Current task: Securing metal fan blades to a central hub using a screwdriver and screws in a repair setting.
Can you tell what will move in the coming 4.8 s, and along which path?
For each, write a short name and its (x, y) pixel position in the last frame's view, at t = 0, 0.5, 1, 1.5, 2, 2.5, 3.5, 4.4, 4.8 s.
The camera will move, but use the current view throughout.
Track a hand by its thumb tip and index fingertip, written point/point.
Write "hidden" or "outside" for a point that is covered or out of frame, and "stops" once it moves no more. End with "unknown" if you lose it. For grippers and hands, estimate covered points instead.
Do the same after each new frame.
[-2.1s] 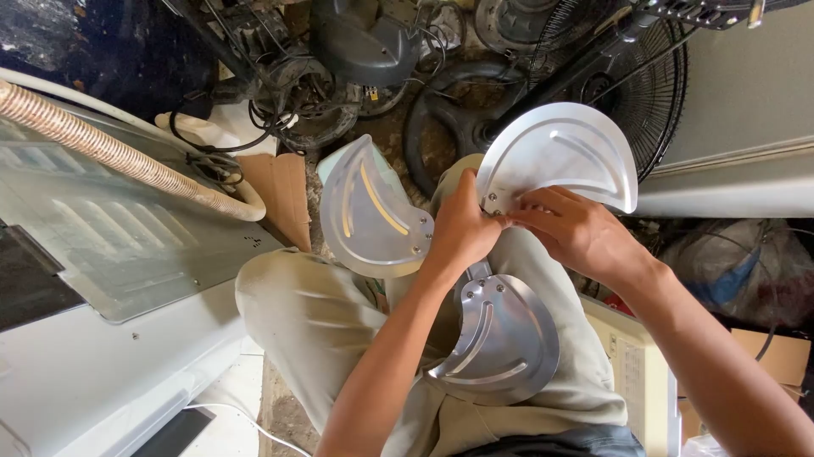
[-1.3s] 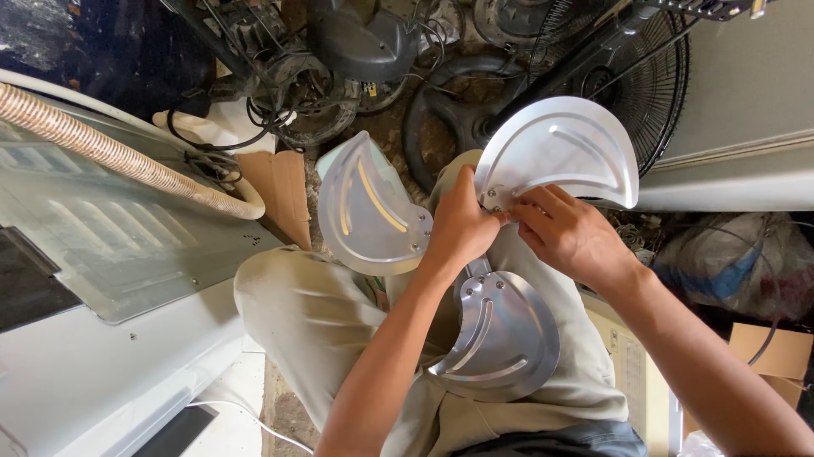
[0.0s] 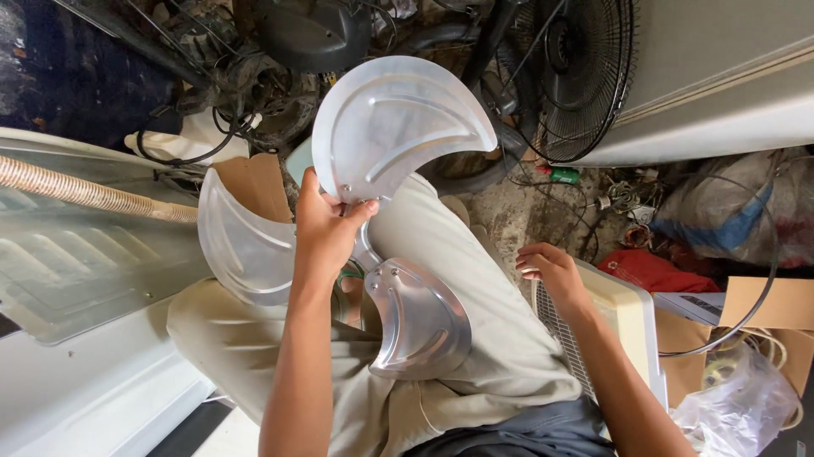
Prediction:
three-blade metal fan propeller: (355, 241) (335, 238) (317, 220) (310, 203) (311, 204) (305, 206) (253, 161) (236, 156) (258, 152)
black pedestal fan stand: (496, 28) (496, 28) (518, 5) (530, 4) (550, 14) (575, 9) (578, 33) (534, 56) (534, 56)
left hand: (373, 202)/(338, 172) (345, 192)/(303, 163) (330, 174)/(297, 151) (325, 166)/(297, 153) (325, 168)/(299, 148) (319, 167)/(292, 152) (263, 125)/(242, 110) (242, 122)/(203, 100) (263, 117)/(229, 112)
right hand: (529, 259)/(517, 251) (551, 141)/(556, 126) (490, 15)/(500, 13) outside outside outside outside (445, 113)/(443, 107) (425, 148)/(429, 142)

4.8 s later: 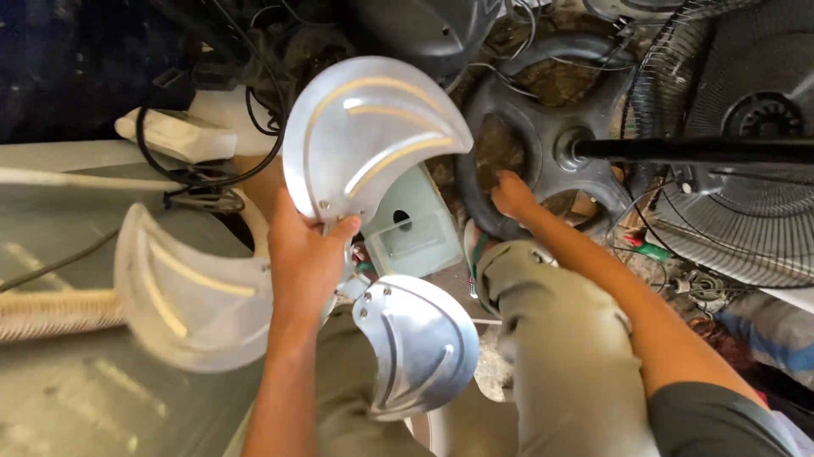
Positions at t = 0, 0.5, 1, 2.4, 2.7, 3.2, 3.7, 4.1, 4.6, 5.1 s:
three-blade metal fan propeller: (340, 269) (336, 259) (335, 259) outside outside outside outside outside stops
left hand: (358, 220)/(296, 185) (359, 220)/(328, 206) (359, 226)/(333, 208) (541, 426)/(482, 335) outside/(541, 404) outside/(604, 456) outside/(595, 414) outside/(589, 411) outside/(592, 419) outside/(594, 420)
right hand: (498, 188)/(501, 177) (506, 200)/(518, 181) (503, 191)/(513, 168) (672, 397)/(643, 382) (687, 448)/(672, 429) outside outside outside outside outside

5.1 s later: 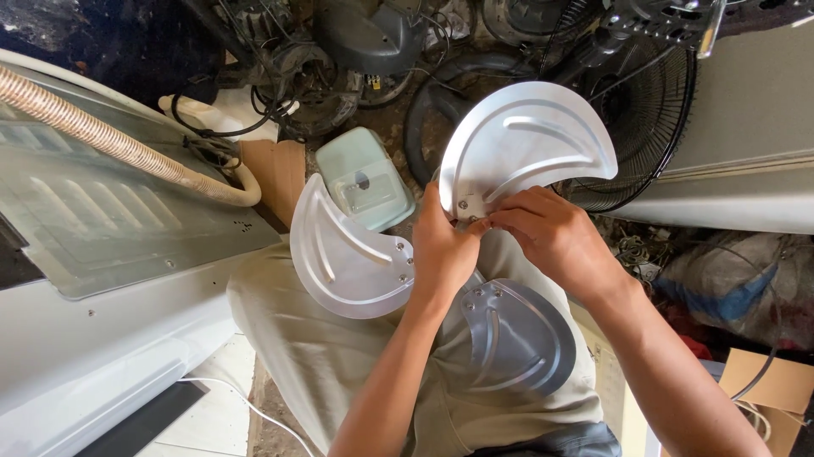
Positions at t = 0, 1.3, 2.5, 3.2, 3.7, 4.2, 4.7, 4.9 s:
left hand: (487, 221)/(455, 186) (487, 226)/(451, 191) (485, 233)/(453, 198) (484, 235)/(456, 202) (481, 233)/(442, 194) (476, 233)/(437, 194) (470, 232)/(436, 198) (470, 230)/(439, 200)
right hand: (502, 215)/(494, 217) (501, 222)/(496, 222) (499, 229)/(495, 224) (498, 226)/(497, 231) (499, 226)/(493, 230) (484, 231)/(490, 234) (479, 292)/(462, 268) (484, 287)/(460, 265)

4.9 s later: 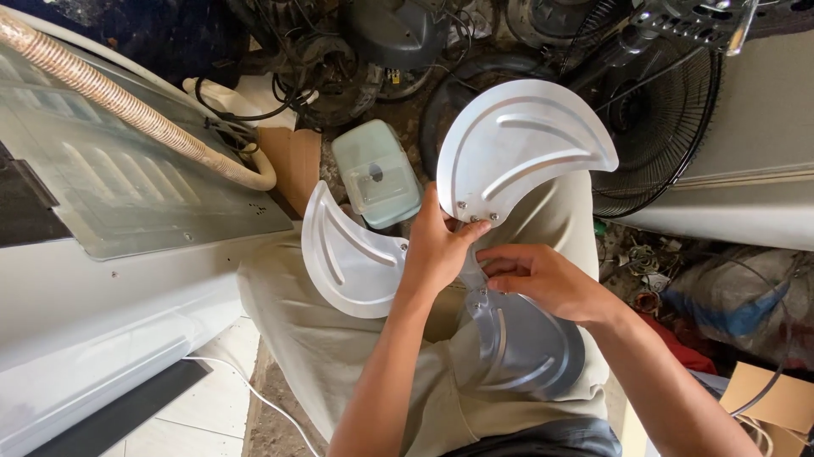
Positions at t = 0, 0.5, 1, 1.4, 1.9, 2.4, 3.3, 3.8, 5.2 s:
three-blade metal fan propeller: (463, 260) (461, 255) (442, 230) (411, 194) (368, 136) (331, 124) (297, 57) (314, 53) (479, 294)
stars-and-stripes screwdriver: hidden hidden hidden hidden hidden hidden hidden (465, 200) (681, 266)
left hand: (484, 224)/(455, 193) (479, 223)/(457, 196) (398, 287)/(395, 294) (412, 221)/(406, 195) (381, 138)/(381, 128) (339, 129)/(342, 115) (305, 53)/(306, 51) (320, 45)/(336, 46) (485, 309)/(486, 294)
right hand: (494, 282)/(472, 259) (494, 281)/(470, 254) (475, 263)/(460, 229) (450, 228)/(432, 193) (475, 160)/(464, 158) (451, 224)/(454, 226) (417, 180)/(423, 184) (454, 188)/(455, 198) (692, 292)/(680, 286)

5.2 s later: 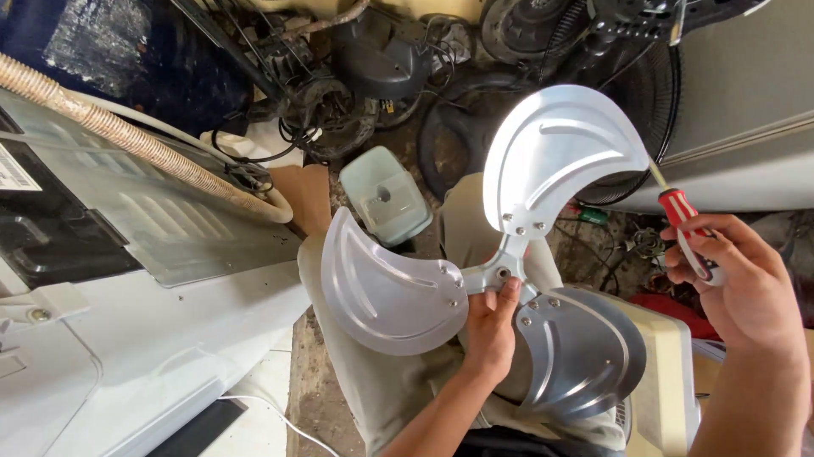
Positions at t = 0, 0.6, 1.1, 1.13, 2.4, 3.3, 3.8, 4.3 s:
three-blade metal fan propeller: (504, 273) (480, 268) (491, 266) (493, 266) (501, 256) (524, 263) stops
stars-and-stripes screwdriver: (680, 218) (621, 197) (606, 219) (608, 217) (612, 199) (603, 269) (587, 246) (568, 225)
left hand: (512, 283)/(509, 273) (487, 280)/(493, 291) (543, 361)/(505, 316) (545, 379)/(524, 340) (492, 225)/(498, 216) (504, 234)/(506, 240) (506, 234)/(513, 231) (510, 233)/(515, 236)
right hand: (694, 239)/(683, 236) (628, 214)/(623, 218) (586, 278)/(599, 244) (589, 277)/(601, 242) (596, 248)/(608, 235) (628, 280)/(623, 255) (588, 237)/(590, 233) (553, 218)/(560, 218)

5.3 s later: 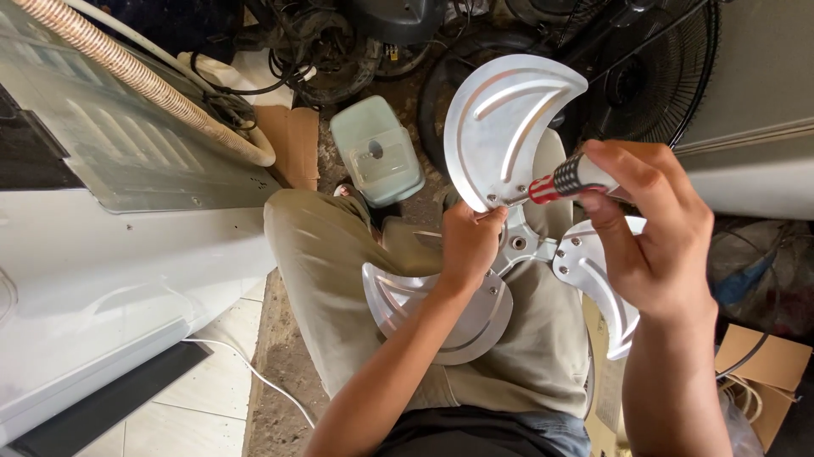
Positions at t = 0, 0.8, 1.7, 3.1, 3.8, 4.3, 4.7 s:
three-blade metal fan propeller: (518, 242) (506, 207) (457, 146) (465, 152) stops
stars-and-stripes screwdriver: (557, 185) (556, 157) (482, 66) (439, 41) (435, 60) (432, 63) (421, 59)
left hand: (503, 208)/(509, 204) (489, 171)/(490, 173) (436, 112)/(423, 121) (438, 114)/(440, 121) (435, 114)/(439, 122) (435, 116)/(421, 135) (435, 118)/(427, 136)
right hand: (602, 190)/(598, 150) (611, 168)/(597, 123) (507, 66)/(510, 35) (424, 14)/outside (432, 55)/(465, 22) (425, 64)/(453, 25) (421, 63)/(435, 21)

